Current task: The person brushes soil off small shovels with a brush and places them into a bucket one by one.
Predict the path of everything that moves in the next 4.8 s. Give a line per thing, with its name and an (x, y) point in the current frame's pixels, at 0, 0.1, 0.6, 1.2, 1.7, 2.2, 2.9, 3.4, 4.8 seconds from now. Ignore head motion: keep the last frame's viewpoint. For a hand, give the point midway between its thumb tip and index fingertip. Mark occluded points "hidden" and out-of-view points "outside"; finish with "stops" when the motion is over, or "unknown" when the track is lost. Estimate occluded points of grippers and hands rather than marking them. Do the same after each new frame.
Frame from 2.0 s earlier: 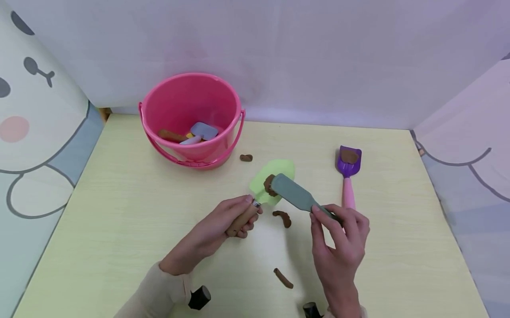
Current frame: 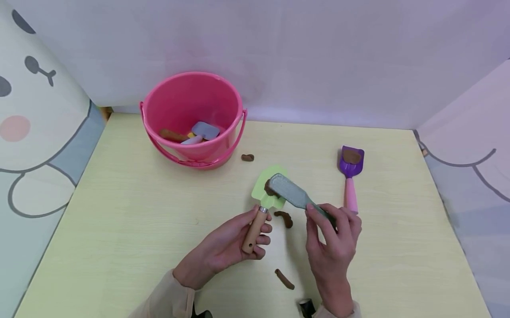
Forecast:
light green shovel with wooden handle: (265, 202) (266, 203) (268, 204) (268, 204) (270, 207) (270, 208) (270, 207) (269, 210) (255, 197)
gray-green brush: (303, 199) (308, 199) (299, 205) (304, 202) (311, 199) (313, 197) (302, 203) (310, 197) (328, 195)
left hand: (265, 215) (265, 216) (267, 217) (267, 217) (269, 220) (269, 222) (269, 221) (267, 224) (247, 217)
right hand: (313, 211) (316, 212) (311, 220) (314, 215) (321, 213) (325, 211) (314, 216) (320, 210) (337, 209)

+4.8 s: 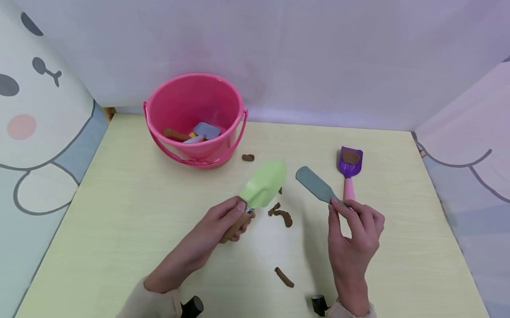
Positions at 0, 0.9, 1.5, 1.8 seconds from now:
light green shovel with wooden handle: (256, 194) (223, 155) (196, 114) (197, 115)
left hand: (248, 214) (202, 165) (178, 123) (179, 122)

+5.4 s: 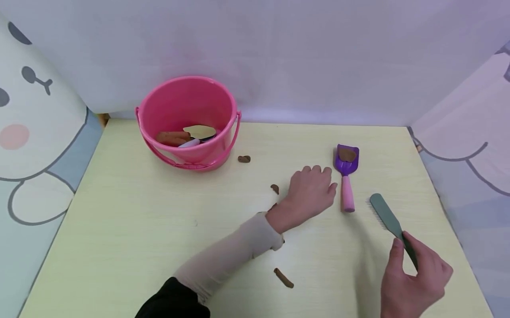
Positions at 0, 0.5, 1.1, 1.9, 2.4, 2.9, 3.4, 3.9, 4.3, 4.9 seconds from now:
gray-green brush: (394, 227) (409, 237) (410, 238) (410, 238) (399, 232) (380, 229) (361, 220) (330, 211) (323, 207) (329, 204)
purple shovel with pink handle: (346, 175) (345, 171) (345, 171) (342, 167) (333, 168) (315, 178) (301, 187) (287, 191) (282, 190) (282, 195)
brown clay lump: (347, 155) (347, 155) (350, 155) (355, 162) (349, 168) (334, 177) (321, 183) (305, 184) (299, 183) (300, 192)
left hand: (331, 186) (353, 196) (347, 197) (336, 175) (327, 171) (304, 182) (286, 193) (272, 196) (266, 197) (268, 202)
right hand: (411, 239) (425, 252) (427, 253) (427, 253) (416, 246) (394, 239) (375, 231) (338, 222) (331, 218) (337, 215)

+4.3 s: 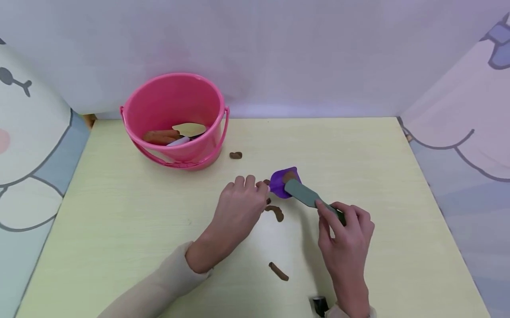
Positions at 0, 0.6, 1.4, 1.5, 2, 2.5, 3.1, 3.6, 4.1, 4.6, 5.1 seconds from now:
gray-green brush: (314, 201) (320, 198) (313, 200) (314, 200) (320, 197) (312, 198) (315, 195) (316, 193) (315, 196) (316, 196) (323, 194)
brown clay lump: (288, 178) (290, 187) (292, 190) (293, 191) (294, 193) (305, 176) hidden hidden hidden hidden (300, 185)
left hand: (258, 194) (259, 198) (260, 199) (259, 199) (261, 197) (264, 194) (264, 195) (266, 197) stops
right hand: (323, 212) (328, 209) (321, 212) (323, 212) (329, 210) (320, 209) (321, 207) (323, 204) (322, 207) (322, 207) (330, 204)

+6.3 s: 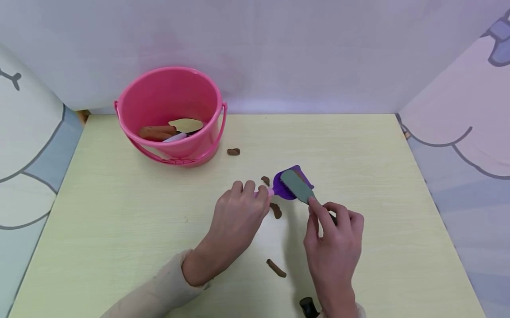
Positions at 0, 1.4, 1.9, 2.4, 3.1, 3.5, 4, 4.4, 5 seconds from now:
gray-green brush: (308, 196) (315, 193) (319, 192) (328, 192) (308, 196) (317, 193) (328, 190) (334, 190) (308, 197)
brown clay lump: hidden (295, 187) (296, 185) (298, 186) (298, 188) (299, 190) (301, 182) (289, 244) (289, 244)
left hand: (264, 197) (262, 204) (261, 205) (260, 206) (260, 202) stops
right hand: (314, 208) (323, 205) (327, 203) (334, 202) (316, 207) (324, 204) (335, 200) (341, 201) (316, 209)

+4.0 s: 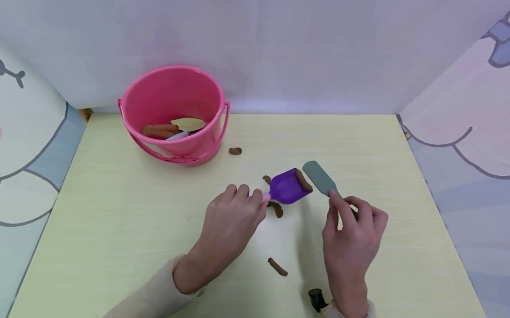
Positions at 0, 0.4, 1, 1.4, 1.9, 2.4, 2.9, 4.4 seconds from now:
gray-green brush: (330, 189) (336, 189) (310, 196) (316, 194) (329, 193) (315, 199) (315, 200) (307, 205)
brown clay lump: (304, 181) (291, 242) stops
left hand: (259, 201) (258, 200) (260, 200) (259, 200) (259, 201) (257, 198) (257, 198) (263, 216)
right hand: (337, 199) (343, 200) (319, 208) (323, 206) (337, 203) (325, 212) (325, 212) (317, 216)

